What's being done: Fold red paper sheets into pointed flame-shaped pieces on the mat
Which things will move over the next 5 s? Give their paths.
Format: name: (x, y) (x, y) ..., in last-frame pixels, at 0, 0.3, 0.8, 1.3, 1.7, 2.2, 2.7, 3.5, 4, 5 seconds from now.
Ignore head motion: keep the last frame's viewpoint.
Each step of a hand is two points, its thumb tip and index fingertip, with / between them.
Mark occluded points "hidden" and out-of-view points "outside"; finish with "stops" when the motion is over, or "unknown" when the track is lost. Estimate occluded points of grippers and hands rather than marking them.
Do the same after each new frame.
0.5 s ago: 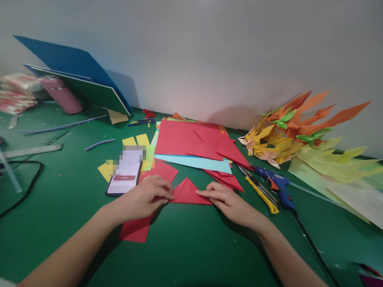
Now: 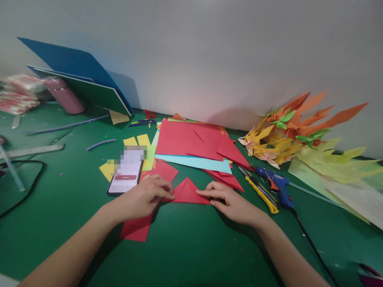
left hand: (164, 196)/(174, 204) (182, 199)/(176, 200) (190, 196)/(179, 196) (180, 187)/(183, 190) (181, 186)/(184, 193) (180, 187)/(185, 188) (179, 192)/(182, 199) (177, 196)/(182, 200) (180, 198)/(183, 201) (172, 208)/(185, 205)
right hand: (211, 200)/(193, 195) (199, 196)/(195, 196) (193, 197)/(195, 193) (197, 192)/(193, 184) (197, 190)/(194, 190) (197, 187)/(194, 192) (196, 192)/(190, 195) (196, 196)/(189, 199) (194, 198)/(189, 200) (196, 198)/(184, 195)

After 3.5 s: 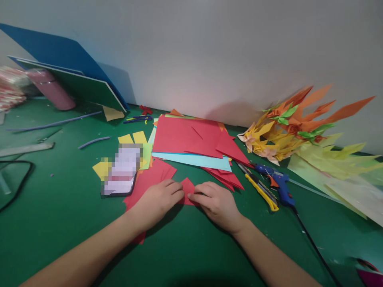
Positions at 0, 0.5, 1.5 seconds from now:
left hand: (175, 196)/(180, 199) (178, 198)/(181, 200) (170, 208)/(183, 204)

